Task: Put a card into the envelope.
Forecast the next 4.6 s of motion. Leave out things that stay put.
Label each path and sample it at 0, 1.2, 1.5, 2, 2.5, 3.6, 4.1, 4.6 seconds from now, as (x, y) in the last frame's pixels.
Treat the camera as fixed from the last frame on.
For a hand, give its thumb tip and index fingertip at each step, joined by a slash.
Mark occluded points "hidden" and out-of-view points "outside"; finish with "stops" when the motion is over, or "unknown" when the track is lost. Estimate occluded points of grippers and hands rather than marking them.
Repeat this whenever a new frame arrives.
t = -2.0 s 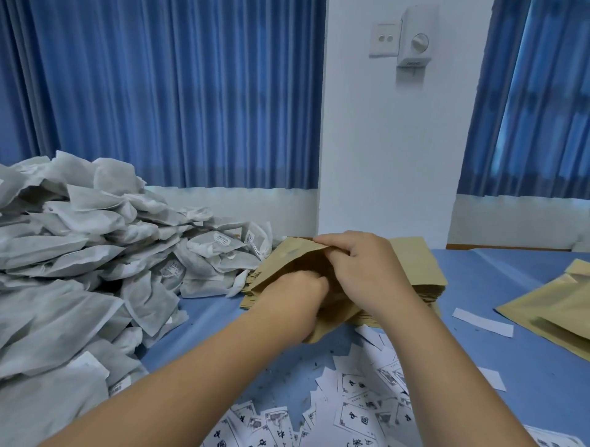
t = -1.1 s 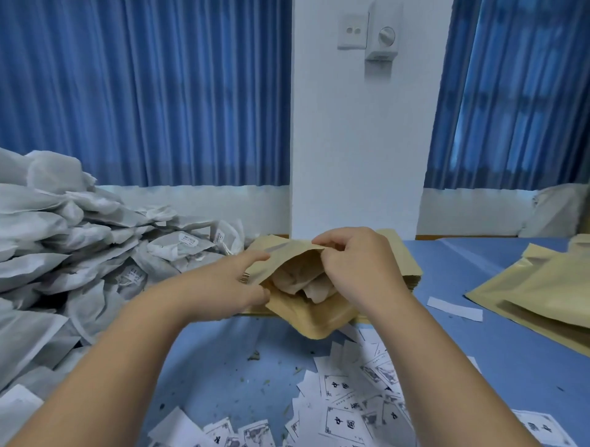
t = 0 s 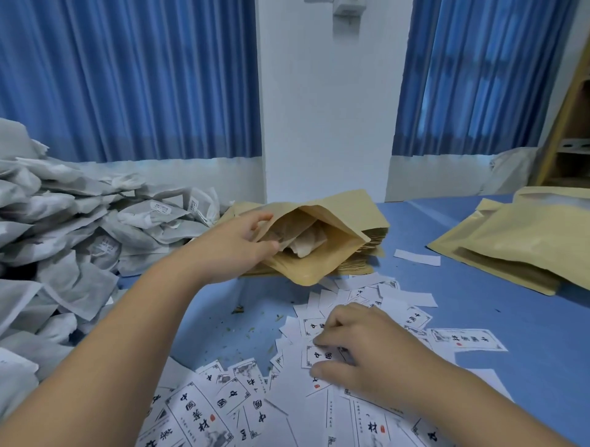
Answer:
kraft paper envelope: (309, 241) (298, 227) (297, 220) (301, 222) (318, 225) (248, 312) (245, 346) (246, 349)
printed white card: (323, 355) (292, 258) (289, 255) (286, 251) (315, 254) (315, 254) (315, 254) hidden
left hand: (280, 239)/(283, 210) (276, 219)/(285, 203) (280, 216)/(289, 200) (268, 206)/(294, 198) (279, 197)/(311, 193) (183, 386)/(189, 302) (264, 435)/(262, 340) outside/(235, 408)
right hand: (304, 364)/(311, 345) (308, 256)/(303, 259) (300, 251)/(295, 257) (307, 260)/(296, 259) (376, 282)/(352, 247) (309, 368)/(294, 369) unknown

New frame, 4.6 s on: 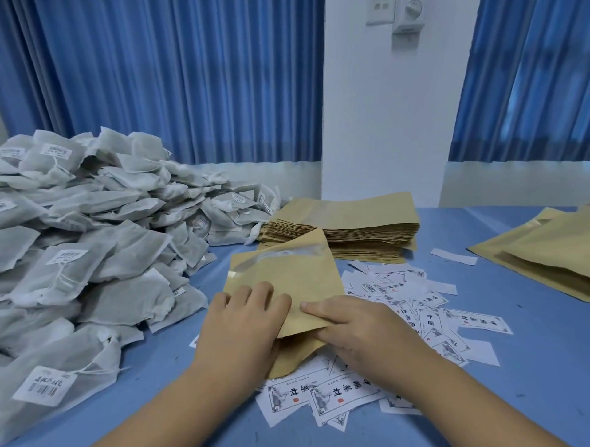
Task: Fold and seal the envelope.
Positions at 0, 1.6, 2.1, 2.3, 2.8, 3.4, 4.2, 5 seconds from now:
kraft paper envelope: (288, 286) (296, 281) (288, 298) (292, 298) (296, 297) (294, 287) stops
left hand: (273, 354)/(278, 321) (270, 297)/(291, 278) (290, 348)/(300, 297) (301, 377)/(317, 328) (283, 366)/(309, 343) (257, 332)/(259, 336) (218, 336)/(228, 328) (245, 335)/(250, 339)
right hand: (327, 350)/(321, 347) (269, 339)/(268, 334) (358, 374)/(339, 336) (351, 383)/(311, 345) (375, 408)/(364, 387) (345, 348)/(346, 341) (381, 337)/(363, 329) (354, 332)/(340, 338)

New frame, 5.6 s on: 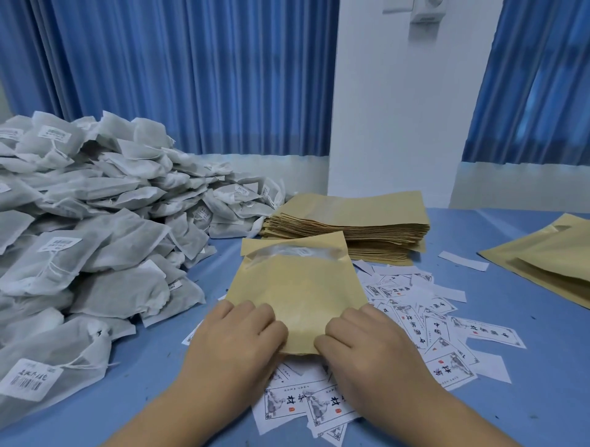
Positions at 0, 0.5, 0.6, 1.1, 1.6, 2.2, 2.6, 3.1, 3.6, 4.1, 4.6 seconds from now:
kraft paper envelope: (297, 290) (294, 296) (292, 296) (291, 292) (297, 286) (287, 281) (378, 245) outside outside outside outside
left hand: (274, 338)/(266, 346) (276, 349)/(271, 357) (273, 344)/(266, 354) (268, 342)/(271, 339) (240, 331)/(242, 307) (184, 262)/(239, 257) (341, 249)/(347, 227) outside outside outside outside
right hand: (336, 344)/(336, 355) (322, 339)/(322, 354) (323, 341)/(321, 350) (329, 334)/(335, 342) (335, 338)/(326, 318) (356, 339)/(332, 311) (452, 346)/(422, 298) outside outside outside outside

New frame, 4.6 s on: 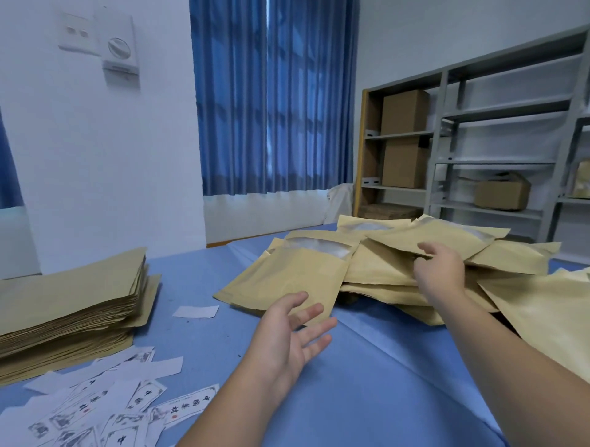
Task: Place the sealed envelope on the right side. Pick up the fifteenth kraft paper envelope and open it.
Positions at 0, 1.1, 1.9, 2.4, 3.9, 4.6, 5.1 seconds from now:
kraft paper envelope: (60, 290) outside outside outside outside outside outside
left hand: (309, 298)/(314, 294) outside outside outside outside outside outside
right hand: (425, 264)/(419, 242) (72, 347)/(60, 323) outside outside outside outside outside

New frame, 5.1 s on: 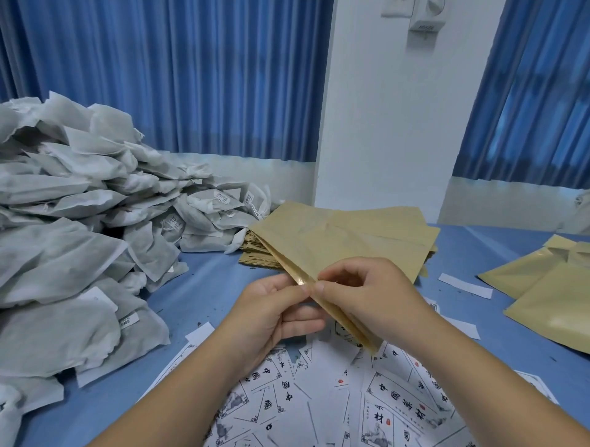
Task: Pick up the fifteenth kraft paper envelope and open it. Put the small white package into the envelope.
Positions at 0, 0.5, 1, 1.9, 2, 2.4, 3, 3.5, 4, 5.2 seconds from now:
kraft paper envelope: (346, 251) (339, 247) (334, 250) (337, 251) (331, 258) (329, 247) (294, 228) (272, 224) (275, 219) (287, 219)
left hand: (315, 286)/(328, 281) (316, 269)/(313, 282) (311, 282)/(309, 280) (306, 287)/(308, 280) (304, 299)/(319, 285) (295, 290)/(308, 282) (233, 246)/(242, 252) (223, 242)/(216, 233) (155, 152)/(149, 129) (81, 159)/(81, 147)
right hand: (312, 286)/(315, 283) (316, 269)/(319, 279) (322, 263)/(327, 273) (321, 323)/(319, 304) (321, 332)/(318, 312) (316, 321)/(296, 276) (270, 236)/(264, 240) (281, 217)/(241, 195) (283, 213)/(243, 191) (284, 224)/(263, 208)

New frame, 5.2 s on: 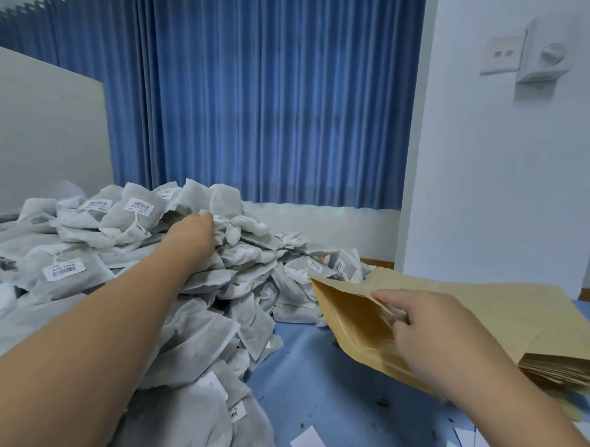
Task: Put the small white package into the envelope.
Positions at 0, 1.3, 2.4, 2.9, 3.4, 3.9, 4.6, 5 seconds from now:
kraft paper envelope: (410, 318) (421, 323) (405, 334) (406, 325) (407, 324) (408, 324) (415, 336) (410, 323)
small white package: (218, 227) (394, 348) (404, 342) (403, 330) stops
small white packages: hidden (258, 238) (258, 238) (258, 238) (270, 237) (277, 245) (470, 365) (472, 412)
left hand: (205, 237)/(205, 225) (333, 341)/(364, 316) (387, 323)/(386, 310) (275, 239)/(286, 228) (274, 245)/(267, 241) (278, 242)/(266, 230) (332, 310)/(359, 298) (383, 397)/(392, 386)
right hand: (408, 326)/(378, 300) (415, 313)/(394, 305) (417, 304)/(383, 286) (416, 301)/(405, 297) (410, 298)/(407, 297) (407, 298)/(401, 299) (423, 307)/(404, 296) (424, 305)/(405, 301)

